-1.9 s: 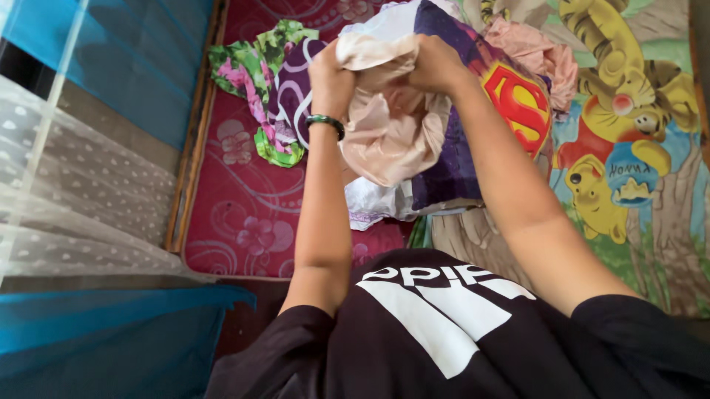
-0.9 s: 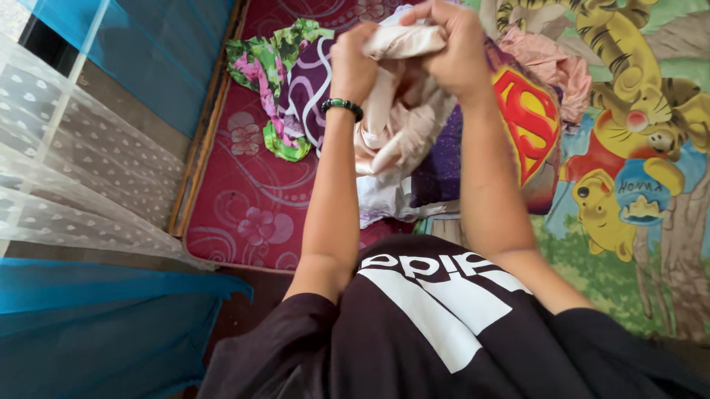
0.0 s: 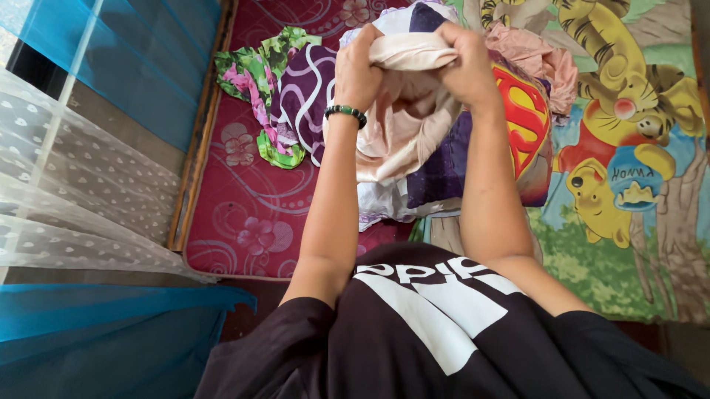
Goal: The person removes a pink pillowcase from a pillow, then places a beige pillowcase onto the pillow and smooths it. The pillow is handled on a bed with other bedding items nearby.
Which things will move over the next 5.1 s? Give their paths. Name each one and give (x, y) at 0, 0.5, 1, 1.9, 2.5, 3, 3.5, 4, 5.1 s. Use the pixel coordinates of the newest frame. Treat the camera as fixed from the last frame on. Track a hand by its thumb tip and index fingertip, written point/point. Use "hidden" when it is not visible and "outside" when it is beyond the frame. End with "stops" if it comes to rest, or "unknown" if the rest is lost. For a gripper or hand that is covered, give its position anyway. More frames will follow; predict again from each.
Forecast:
beige pillowcase: (404, 105) (394, 116) (387, 111) (394, 118) (385, 99) (369, 110) (386, 116) (399, 90) (397, 96)
left hand: (374, 60)/(380, 40) (377, 87)/(368, 69) (347, 72)/(345, 44) (380, 79)/(362, 60) (342, 65)/(338, 51) (344, 68)/(340, 65) (349, 76)/(352, 60) (319, 84)/(319, 67) (341, 75)/(334, 54)
right hand: (436, 61)/(433, 57) (415, 69)/(419, 66) (407, 72)/(410, 60) (400, 60)/(402, 57) (397, 65)/(405, 54) (394, 65)/(402, 61) (399, 70)/(396, 55) (471, 31)/(479, 24) (445, 32)/(449, 27)

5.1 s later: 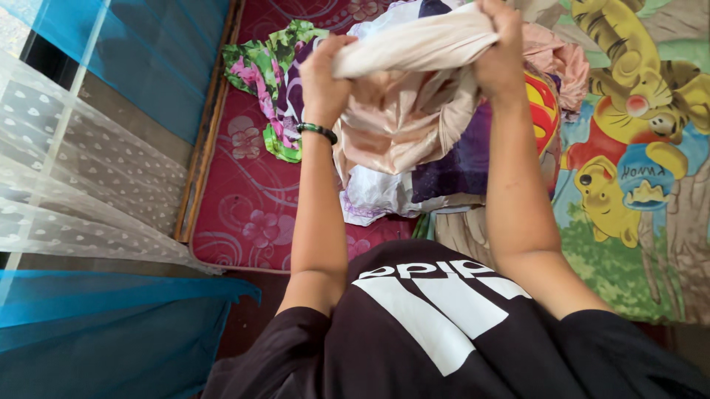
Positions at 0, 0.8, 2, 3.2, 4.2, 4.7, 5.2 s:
beige pillowcase: (408, 91) (413, 95) (408, 92) (390, 111) (359, 107) (306, 81) (374, 119)
small white scrap: hidden hidden hidden (382, 53) (474, 52) hidden hidden
left hand: (352, 69)/(345, 47) (381, 86)/(367, 70) (384, 93)/(384, 80) (359, 54)/(342, 30) (313, 50)/(291, 28) (303, 36)/(282, 10) (355, 48)/(345, 10)
right hand: (458, 26)/(462, 22) (449, 36)/(447, 33) (454, 12)/(457, 4) (386, 73)/(389, 43) (464, 65)/(459, 53) (397, 124)/(385, 91) (392, 95)/(384, 71)

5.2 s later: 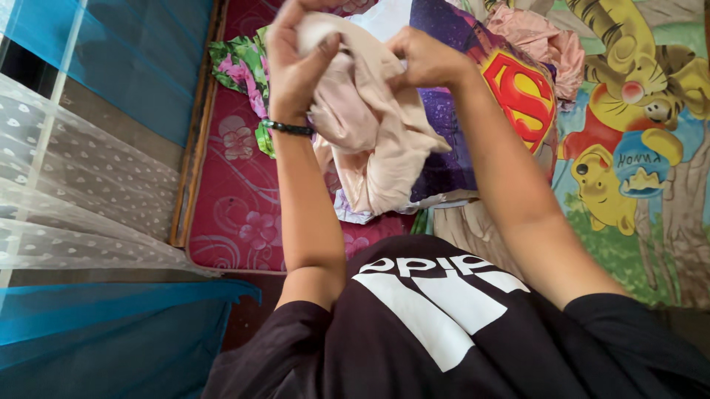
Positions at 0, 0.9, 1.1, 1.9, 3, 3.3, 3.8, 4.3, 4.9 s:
beige pillowcase: (366, 116) (373, 87) (367, 101) (374, 74) (377, 83) (380, 91) (361, 81) (366, 76) (360, 74)
left hand: (344, 43)/(332, 4) (369, 44)/(330, 38) (362, 25)/(339, 10) (305, 52)/(298, 23) (347, 41)/(347, 38) (353, 59)/(351, 49) (330, 49)/(319, 19) (343, 42)/(344, 35) (342, 33)/(334, 14)
right hand: (384, 91)/(375, 67) outside (379, 61)/(376, 25) unknown

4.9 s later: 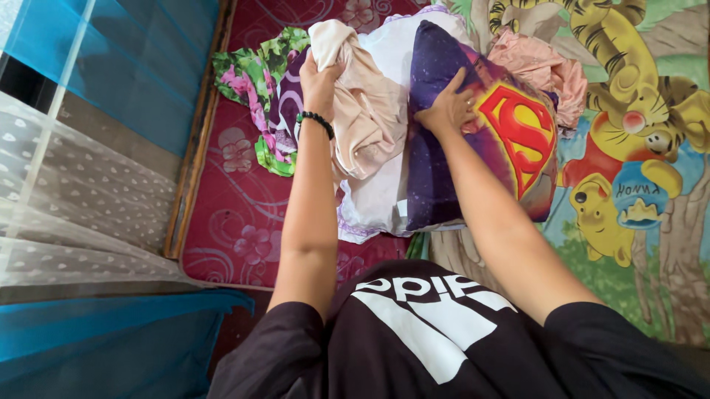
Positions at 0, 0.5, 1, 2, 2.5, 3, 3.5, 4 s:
beige pillowcase: (361, 102) (374, 93) (382, 61) (421, 67) (422, 49) (416, 59) (418, 62) (436, 54)
purple Superman pillow: (479, 133) (495, 129) (480, 142) (485, 132) (484, 137) (482, 140) (481, 143) (483, 133)
left hand: (343, 62)/(335, 43) (363, 46)/(362, 21) (421, 71)/(438, 53) (395, 21)/(398, 22) (476, 54)/(452, 3) (432, 81)/(424, 39) (458, 121)/(443, 76) (429, 111)/(421, 79)
right hand: (418, 116)/(469, 73) (480, 98)/(488, 74) (427, 99)/(447, 73) (453, 105)/(475, 90) (449, 97)/(474, 86) (445, 91)/(471, 81) (463, 72)/(473, 72) (470, 63)/(484, 56)

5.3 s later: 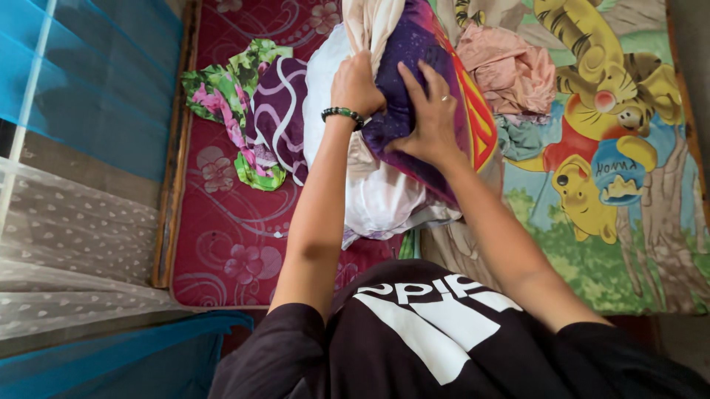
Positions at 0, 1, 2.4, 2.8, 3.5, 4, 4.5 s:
beige pillowcase: (368, 55) (397, 78) (380, 72) (382, 77) (381, 82) stops
purple Superman pillow: (427, 102) (456, 110) stops
left hand: (382, 103)/(367, 75) (422, 142)/(427, 118) (400, 111)/(397, 108) (375, 103)/(363, 113) (376, 127)/(381, 128) (378, 130)/(376, 126) (361, 113)/(349, 106)
right hand: (396, 149)/(404, 71) (438, 74)/(438, 72) (398, 88)/(403, 73) (392, 88)/(404, 73) (401, 79)/(415, 71) (394, 90)/(405, 76) (402, 80)/(424, 61)

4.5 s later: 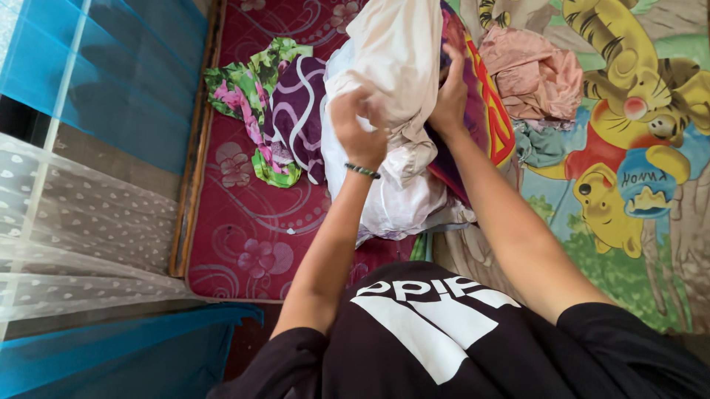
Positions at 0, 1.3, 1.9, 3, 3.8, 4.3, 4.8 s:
beige pillowcase: (394, 78) (381, 85) (402, 91) (413, 94) (417, 82) (416, 82) (417, 90)
left hand: (375, 108)/(363, 100) (306, 101)/(298, 90) (367, 112)/(375, 110) (374, 119)/(384, 125) (409, 125)/(395, 127) (401, 92)/(397, 112) (398, 95)/(394, 99)
right hand: (417, 76)/(440, 57) (420, 93)/(415, 95) (435, 93)/(451, 80) (446, 106)/(444, 98) (463, 96)/(466, 85) (460, 109)/(451, 106) (455, 108)/(438, 106)

